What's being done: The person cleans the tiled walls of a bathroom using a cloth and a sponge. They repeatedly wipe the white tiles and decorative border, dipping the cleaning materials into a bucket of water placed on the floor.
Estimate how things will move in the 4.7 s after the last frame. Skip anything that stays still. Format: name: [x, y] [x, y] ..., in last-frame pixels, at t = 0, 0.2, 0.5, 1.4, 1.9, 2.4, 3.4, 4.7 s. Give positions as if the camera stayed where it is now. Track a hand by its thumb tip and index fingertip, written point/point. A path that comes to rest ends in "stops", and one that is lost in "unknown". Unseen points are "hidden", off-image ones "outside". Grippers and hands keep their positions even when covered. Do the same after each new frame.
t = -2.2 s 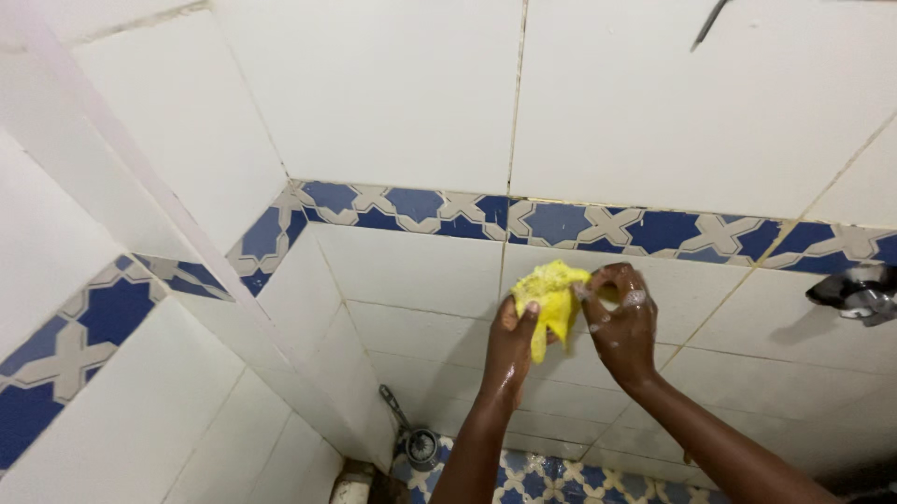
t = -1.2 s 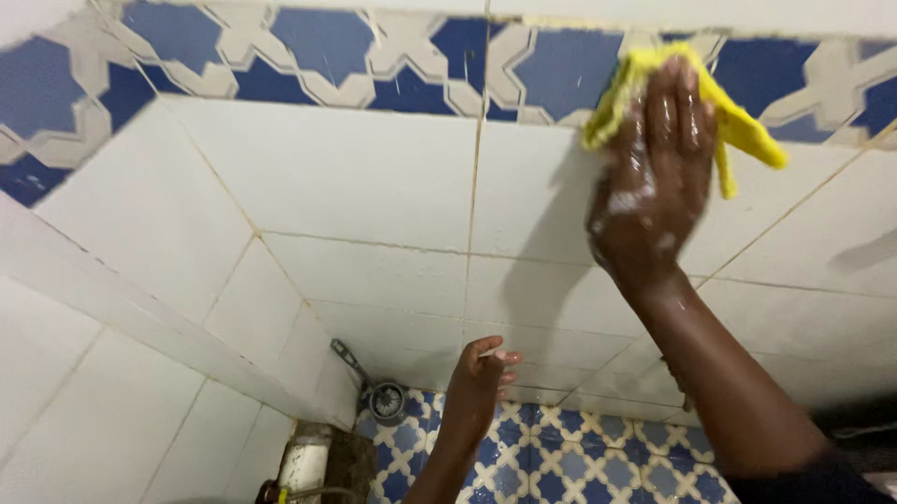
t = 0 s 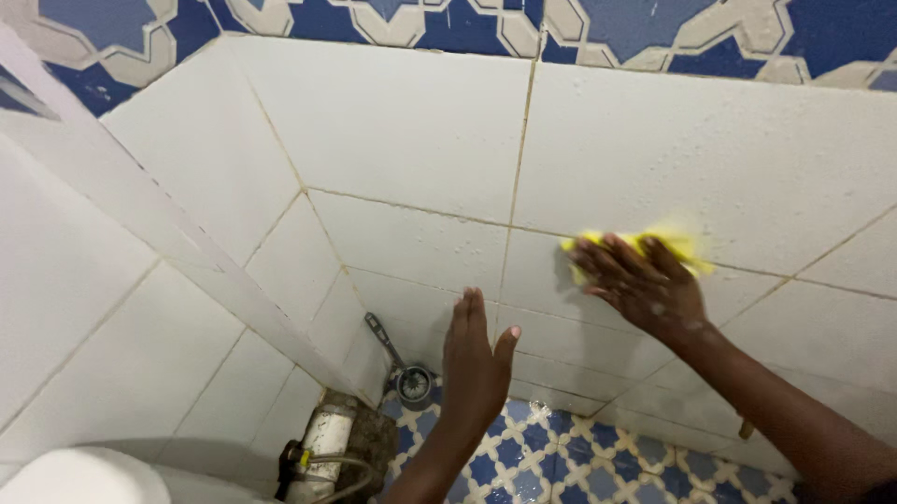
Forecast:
yellow scrubbing glove cloth: [638, 252] [533, 254] [683, 289] [526, 261] [437, 253] [376, 226] [412, 240] [452, 173]
left hand: [514, 329]/[472, 291] [513, 325]/[471, 281] [503, 326]/[460, 285] [509, 332]/[461, 287] [400, 316]/[345, 282] [363, 340]/[315, 312] [379, 355]/[338, 329] [411, 350]/[368, 307]
right hand: [575, 294]/[562, 251] [510, 300]/[494, 259] [618, 325]/[604, 284] [531, 280]/[488, 270] [441, 270]/[400, 257] [383, 260]/[345, 235] [409, 278]/[379, 257] [434, 224]/[400, 189]

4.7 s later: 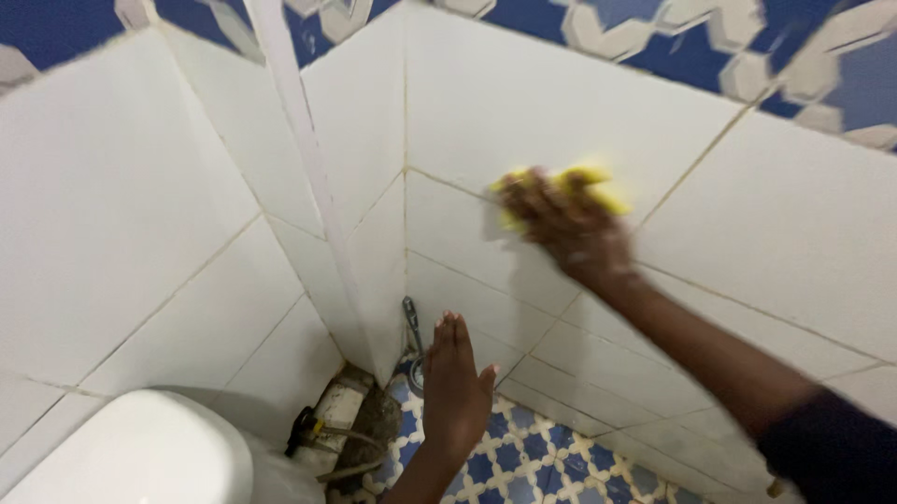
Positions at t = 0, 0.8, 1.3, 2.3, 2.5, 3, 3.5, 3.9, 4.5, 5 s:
yellow scrubbing glove cloth: [563, 193] [537, 126] [697, 244] outside hidden hidden hidden hidden hidden hidden
left hand: [495, 367]/[454, 315] [511, 401]/[442, 327] [722, 362]/[599, 307] unknown
right hand: [530, 241]/[507, 201] [528, 177]/[485, 136] [771, 206]/[695, 208] outside unknown

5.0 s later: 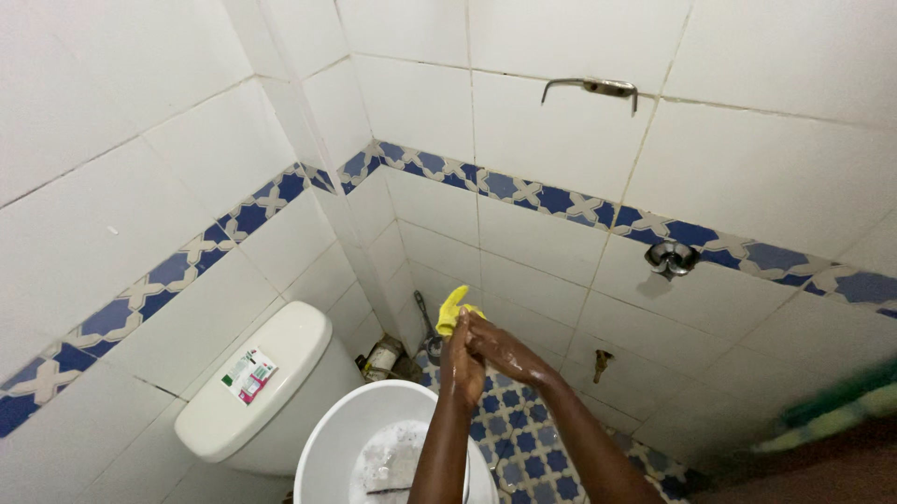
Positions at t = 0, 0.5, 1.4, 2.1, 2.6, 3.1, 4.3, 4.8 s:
yellow scrubbing glove cloth: [453, 311] [522, 318] [561, 278] [563, 233] [567, 225] [530, 215] [527, 280] [474, 244]
left hand: [459, 319]/[473, 313] [515, 311]/[520, 302] [541, 285]/[554, 286] [487, 314]/[475, 309] [477, 321]/[466, 309] [480, 301]/[470, 288] [474, 304]/[461, 286] [468, 305]/[456, 284]
right hand: [470, 335]/[466, 315] [561, 298]/[531, 291] [567, 275]/[561, 275] [562, 247]/[545, 232] [552, 243]/[547, 236] [523, 229]/[514, 219] [527, 294]/[509, 284] [479, 270]/[467, 256]

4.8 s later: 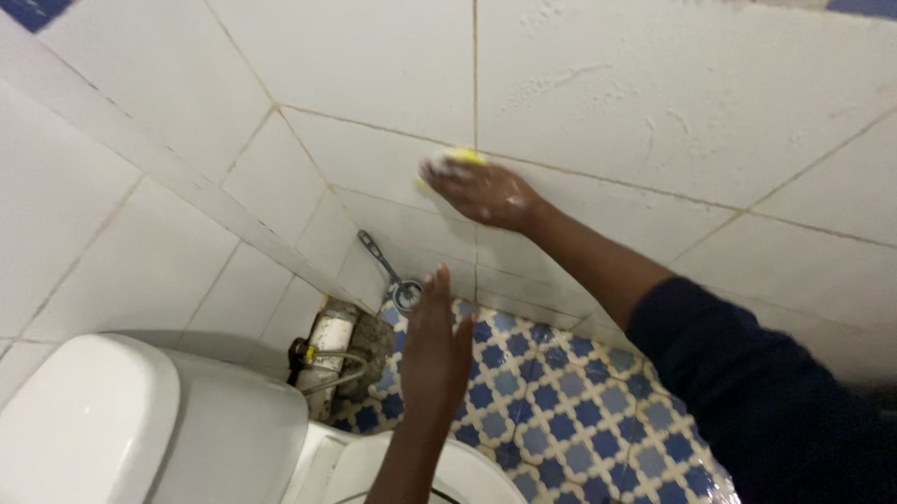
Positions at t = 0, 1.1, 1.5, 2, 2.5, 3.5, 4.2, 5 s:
yellow scrubbing glove cloth: [457, 162] [692, 196] [794, 195] [856, 193] outside [697, 308] [701, 258] [674, 199]
left hand: [471, 314]/[439, 268] [573, 330]/[545, 277] [675, 328]/[648, 266] [730, 341]/[700, 280] [725, 352]/[690, 292] [649, 349]/[612, 294] [649, 335]/[613, 283] [606, 316]/[571, 256]
right hand: [470, 212]/[445, 187] [723, 245]/[736, 222] [797, 229]/[792, 218] [842, 217]/[869, 211] outside [687, 321]/[686, 308] [710, 288]/[683, 258] [632, 234]/[585, 207]

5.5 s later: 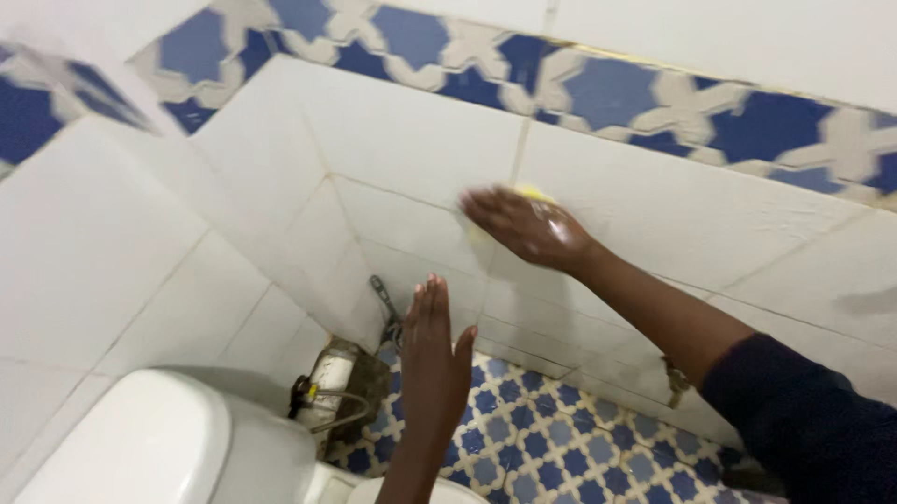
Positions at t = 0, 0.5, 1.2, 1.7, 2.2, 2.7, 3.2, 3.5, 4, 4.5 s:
yellow scrubbing glove cloth: [521, 197] [438, 184] [545, 271] [490, 401] outside outside outside stops
left hand: [473, 325]/[438, 278] [385, 342]/[348, 302] [355, 371]/[318, 333] [365, 498]/[335, 429] outside outside outside outside outside outside
right hand: [490, 223]/[458, 196] [404, 220]/[379, 201] [524, 296]/[527, 294] [480, 404]/[470, 383] outside outside outside outside outside outside

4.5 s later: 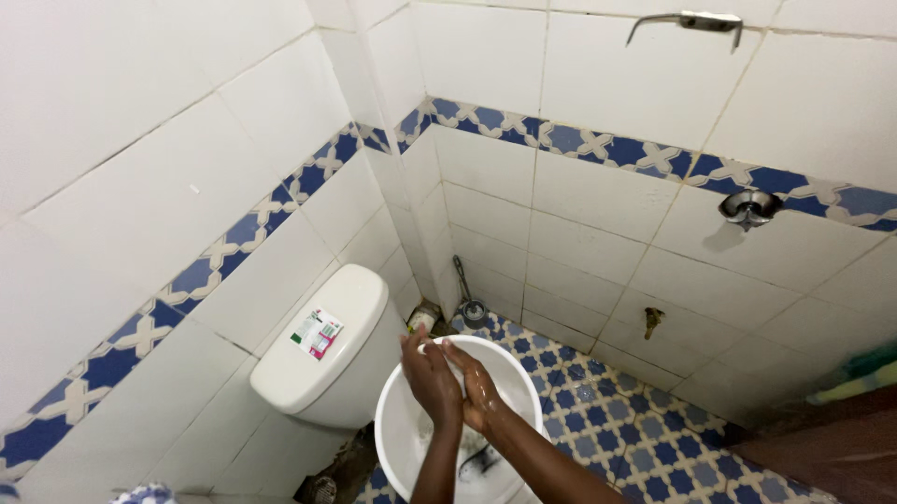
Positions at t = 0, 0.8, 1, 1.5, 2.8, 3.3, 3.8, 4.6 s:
white cloth: [448, 364] [442, 353] [461, 342] [439, 334] [457, 326] [501, 348] [573, 313] [702, 249]
left hand: [428, 344]/[426, 331] [431, 331]/[436, 317] [459, 318]/[457, 297] [431, 326]/[422, 317] [391, 293]/[411, 292] [384, 290]/[403, 292] [528, 253]/[528, 268] [631, 263]/[627, 258]
right hand: [449, 343]/[433, 345] [446, 325]/[442, 316] [463, 316]/[453, 305] [454, 328]/[449, 333] [538, 306]/[537, 315] [580, 286]/[572, 289] [610, 316]/[604, 316] [685, 291]/[656, 295]

